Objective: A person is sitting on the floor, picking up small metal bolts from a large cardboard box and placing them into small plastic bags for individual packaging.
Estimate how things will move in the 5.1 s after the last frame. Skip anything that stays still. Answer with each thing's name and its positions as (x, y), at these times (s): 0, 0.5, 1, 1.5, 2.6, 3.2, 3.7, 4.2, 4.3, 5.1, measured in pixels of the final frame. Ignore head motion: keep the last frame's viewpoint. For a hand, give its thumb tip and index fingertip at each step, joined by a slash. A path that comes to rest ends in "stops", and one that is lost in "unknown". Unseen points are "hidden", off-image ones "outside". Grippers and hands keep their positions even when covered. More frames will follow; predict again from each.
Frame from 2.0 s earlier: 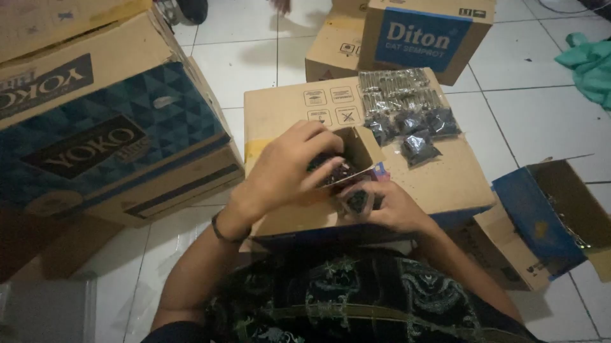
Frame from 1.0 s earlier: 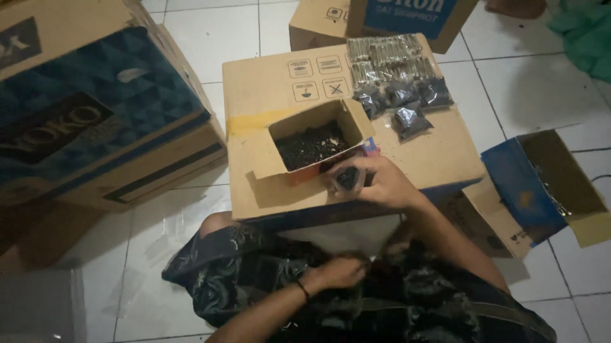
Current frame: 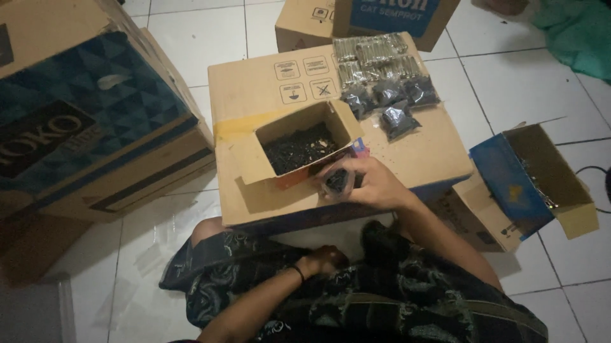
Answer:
left hand: (342, 269)/(342, 264) (354, 265)/(343, 269) (354, 259)/(357, 261) (327, 251)/(332, 244) (295, 139)/(299, 136) (294, 139)/(298, 141) (310, 136)/(319, 121) (334, 164)/(348, 144) (335, 168)/(349, 145) (318, 136)/(320, 126)
right hand: (327, 200)/(322, 177) (325, 199)/(322, 178) (328, 198)/(321, 178) (329, 196)/(324, 178) (331, 198)/(325, 179) (330, 197)/(325, 179) (330, 198)/(326, 179) (331, 199)/(331, 187) (329, 201)/(330, 187) (330, 199)/(325, 182)

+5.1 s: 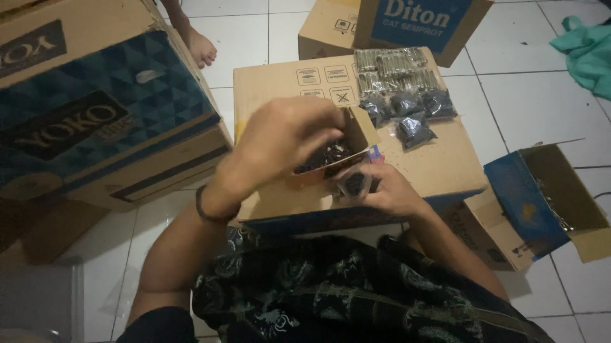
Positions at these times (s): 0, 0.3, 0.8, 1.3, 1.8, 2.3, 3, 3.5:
left hand: (338, 140)/(340, 131) (306, 128)/(303, 134) (315, 136)/(313, 145) (313, 122)/(312, 123) (361, 179)/(350, 175) (369, 180)/(362, 178) (368, 206)/(355, 164) (334, 198)/(329, 180)

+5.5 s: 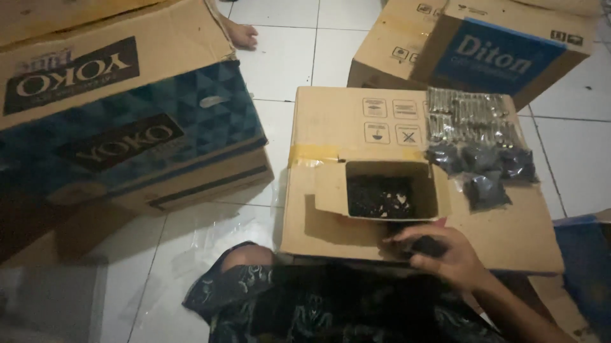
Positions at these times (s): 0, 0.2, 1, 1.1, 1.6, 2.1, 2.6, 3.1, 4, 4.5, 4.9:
small clear plastic bag of black bolts: (426, 247) (430, 257) (423, 249) (424, 251) (431, 253) (434, 254) (436, 257) stops
right hand: (410, 261)/(400, 241) (411, 269)/(398, 251) (413, 257)/(400, 238) (415, 259)/(402, 242) (422, 267)/(409, 247) (424, 269)/(411, 245) (426, 272)/(412, 248) (421, 268)/(417, 256) (423, 271)/(412, 246) stops

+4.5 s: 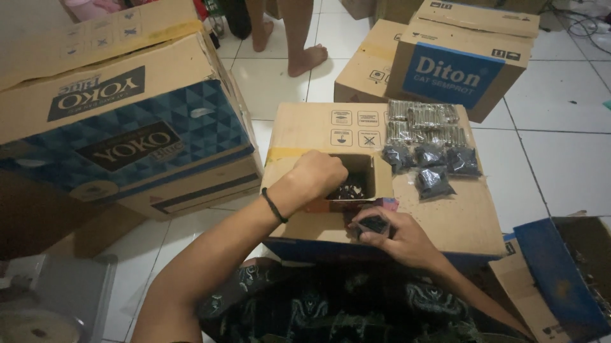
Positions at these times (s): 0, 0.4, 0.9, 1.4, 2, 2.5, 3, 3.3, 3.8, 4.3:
small clear plastic bag of black bolts: (372, 225) (371, 225) (384, 231) (381, 230) (372, 225) (372, 226) (377, 234) (370, 229) stops
left hand: (327, 179)/(330, 183) (353, 187)/(360, 182) (383, 230)/(382, 218) (378, 225)/(380, 214) (320, 180)/(322, 185) (326, 173)/(340, 158) (380, 221)/(387, 204) (347, 185)/(348, 175) (323, 172)/(322, 179) (326, 174)/(324, 179)
right hand: (360, 236)/(354, 218) (359, 235)/(355, 219) (363, 238)/(367, 236) (361, 239)/(362, 231) (359, 236)/(354, 220) (360, 236)/(355, 220) (359, 241)/(356, 224) stops

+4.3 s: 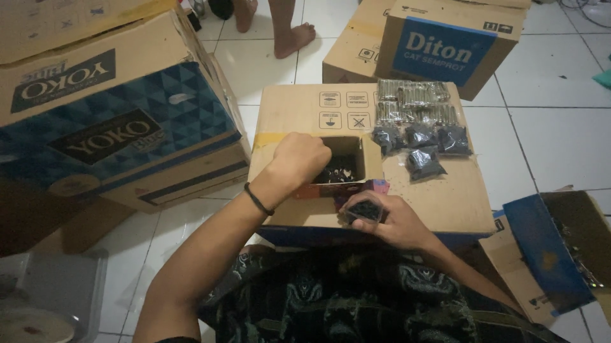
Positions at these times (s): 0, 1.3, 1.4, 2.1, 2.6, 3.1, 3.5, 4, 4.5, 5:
left hand: (316, 158)/(314, 163) (350, 196)/(349, 194) (354, 200)/(354, 196) (357, 180)/(352, 173) (309, 174)/(309, 175) (313, 173)/(313, 175) (313, 172)/(312, 177) (306, 173)/(309, 176) (342, 178)/(340, 176) (329, 162)/(333, 153)

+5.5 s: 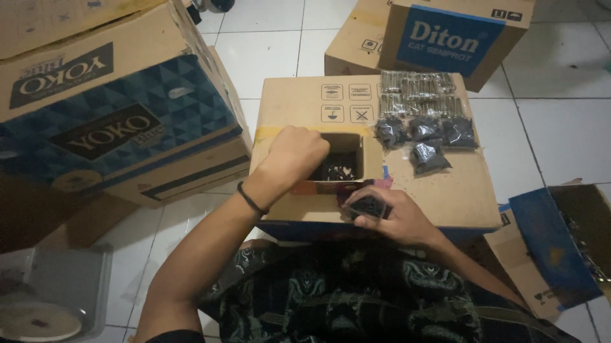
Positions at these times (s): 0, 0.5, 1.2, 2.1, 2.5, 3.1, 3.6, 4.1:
left hand: (314, 150)/(314, 158) (318, 160)/(320, 156) (358, 198)/(360, 186) (308, 154)/(306, 160) (317, 162)/(318, 156) (353, 183)/(362, 169) (304, 154)/(304, 159) (305, 154)/(304, 158)

